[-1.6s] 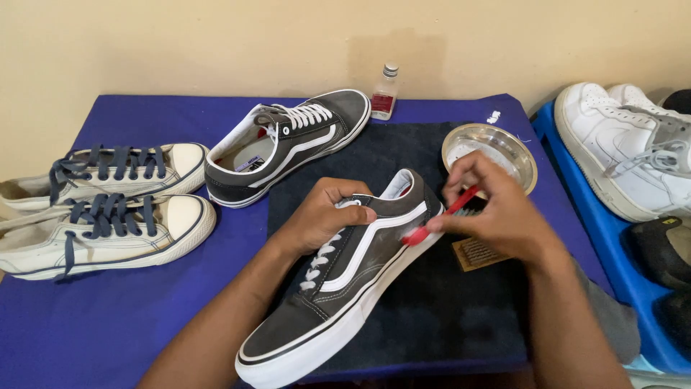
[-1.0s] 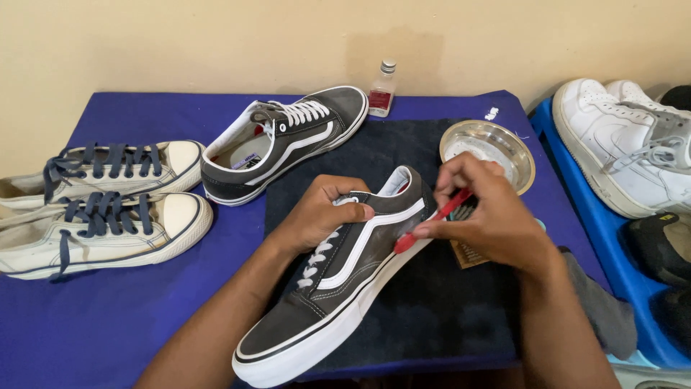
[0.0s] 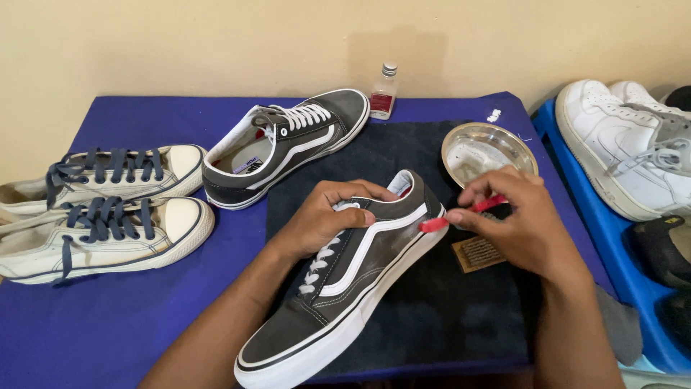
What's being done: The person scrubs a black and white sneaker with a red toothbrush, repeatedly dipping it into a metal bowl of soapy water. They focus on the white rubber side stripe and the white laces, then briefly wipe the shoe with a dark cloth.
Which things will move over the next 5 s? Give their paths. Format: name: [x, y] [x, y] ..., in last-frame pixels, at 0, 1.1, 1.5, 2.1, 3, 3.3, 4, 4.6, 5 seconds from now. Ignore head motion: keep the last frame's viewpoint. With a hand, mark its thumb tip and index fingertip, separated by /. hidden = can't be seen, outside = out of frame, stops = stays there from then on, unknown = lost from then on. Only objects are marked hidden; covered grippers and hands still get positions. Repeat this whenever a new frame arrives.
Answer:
red toothbrush: [471, 211] [442, 241] [421, 262] [427, 231] [421, 242] [425, 255] [432, 251] [436, 231] [406, 245]
left hand: [376, 218]/[393, 202] [375, 214]/[373, 214] [374, 213]/[372, 213] [379, 213]/[373, 218] [381, 215]/[368, 223] [381, 217]/[370, 223] [382, 217]/[362, 226] [383, 216]/[366, 224] [380, 221]/[368, 226]
right hand: [449, 218]/[464, 208] [420, 234]/[435, 243] [392, 257]/[411, 265] [397, 234]/[428, 235] [375, 272]/[422, 231] [381, 272]/[420, 244] [388, 258]/[434, 247] [395, 243]/[447, 230] [364, 284]/[415, 244]

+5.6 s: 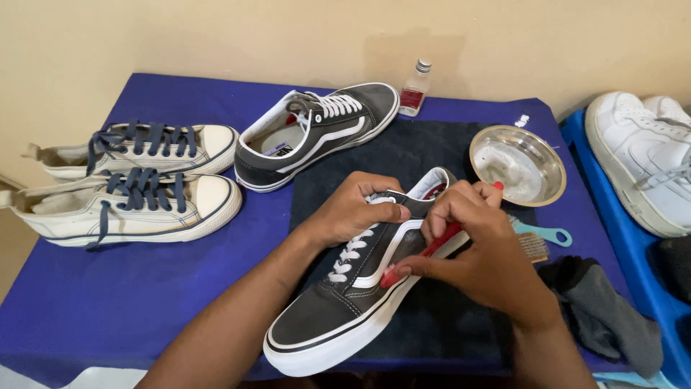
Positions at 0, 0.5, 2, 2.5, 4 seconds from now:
red toothbrush: [437, 242] [497, 238] [542, 201] [556, 192] [442, 285]
right hand: [394, 266]/[443, 244] [451, 226]/[496, 241] [538, 213]/[542, 194] [550, 208]/[562, 184] [437, 288]/[436, 283]

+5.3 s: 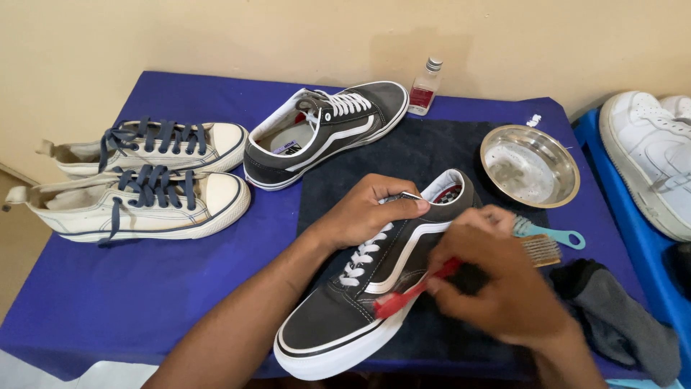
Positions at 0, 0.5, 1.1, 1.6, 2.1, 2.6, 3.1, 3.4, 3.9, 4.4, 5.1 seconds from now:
red toothbrush: [434, 277] [434, 273] [431, 293] [447, 300] [461, 268] [483, 255] [488, 235] [481, 246] [498, 250] [515, 230] [502, 238]
left hand: [428, 204]/[404, 222] [429, 206]/[415, 224] [429, 203]/[417, 220] [430, 204]/[420, 222] [428, 205]/[395, 219] [425, 203]/[388, 216] [427, 203]/[389, 217] [424, 203]/[394, 220] [423, 203]/[391, 219] [425, 205]/[402, 224] [424, 203]/[395, 221]
right hand: [425, 285]/[432, 279] [422, 280]/[430, 278] [413, 301]/[421, 291] [437, 305]/[435, 299] [456, 270]/[458, 268] [478, 251]/[480, 257] [474, 232]/[481, 232] [471, 247]/[477, 244] [489, 249]/[493, 248] [505, 228]/[511, 231] [493, 236]/[493, 237]

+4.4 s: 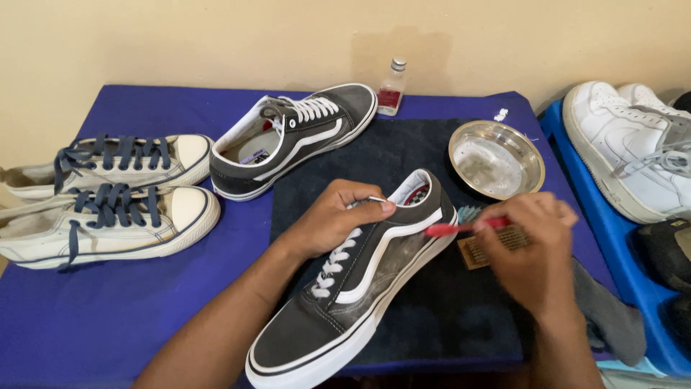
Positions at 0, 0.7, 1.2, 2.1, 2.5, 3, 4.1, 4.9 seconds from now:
red toothbrush: [484, 225] [472, 233] [491, 223] [483, 220] [494, 212] [486, 220] [443, 229] [434, 236]
right hand: [475, 223]/[480, 225] [463, 232]/[463, 233] [481, 225]/[485, 223] [473, 224]/[474, 221] [478, 212]/[483, 213] [476, 219]/[479, 223] [405, 234]/[441, 232] [396, 241]/[431, 248]

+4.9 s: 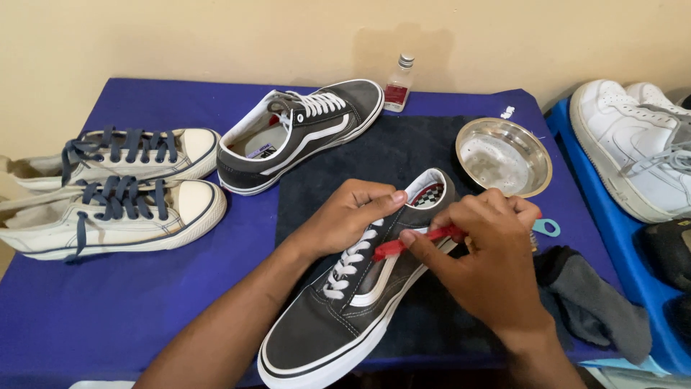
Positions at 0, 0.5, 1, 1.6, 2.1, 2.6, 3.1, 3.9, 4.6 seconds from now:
black and white sneaker: [360, 279] [359, 281] [359, 280] [359, 281] [359, 279] [358, 278] [349, 263] stops
red toothbrush: [441, 233] [439, 241] [469, 243] [435, 270] [454, 265] [449, 285] [432, 298] [447, 298] [447, 298]
dark gray cloth: [593, 301] [593, 301] [593, 301] [593, 301] [593, 301] [593, 301] [593, 301] [415, 263] [423, 255]
left hand: [402, 195]/[371, 218] [402, 199]/[371, 219] [402, 196]/[377, 223] [401, 198]/[381, 227] [399, 197]/[398, 227] [398, 195]/[380, 224] [369, 171]/[357, 201] [383, 179]/[382, 205] [383, 173]/[351, 198]
right hand: [402, 237]/[437, 245] [400, 246]/[433, 246] [438, 240]/[458, 251] [403, 280]/[427, 277] [422, 270]/[445, 273] [417, 293]/[433, 295] [433, 318]/[418, 288] [435, 259]/[413, 228] [426, 291]/[399, 235]

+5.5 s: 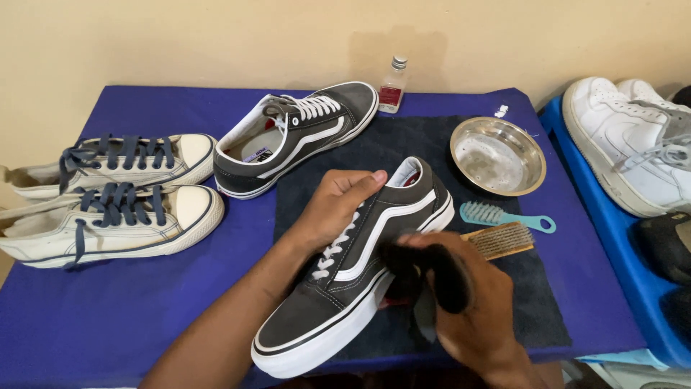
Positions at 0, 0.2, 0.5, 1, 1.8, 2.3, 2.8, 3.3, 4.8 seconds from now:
black and white sneaker: [353, 266] [351, 266] [353, 266] [354, 268] [352, 270] [352, 273] [351, 271] [348, 273] [373, 271]
dark gray cloth: [426, 279] [386, 287] [433, 288] [421, 278] [426, 229] [437, 215] [435, 268] [429, 231] [556, 290]
left hand: [382, 175]/[365, 206] [382, 172]/[355, 203] [382, 174]/[364, 206] [384, 175]/[361, 206] [381, 177]/[351, 203] [385, 179]/[402, 203] [379, 177]/[361, 213] [382, 183]/[366, 213] [396, 196]/[394, 213]
right hand: [423, 262]/[414, 247] [387, 327]/[356, 281] [447, 271]/[427, 257] [428, 260]/[409, 246] [440, 227]/[426, 204] [432, 217]/[424, 194] [374, 326]/[457, 208] [407, 223]/[413, 189] [527, 300]/[553, 249]

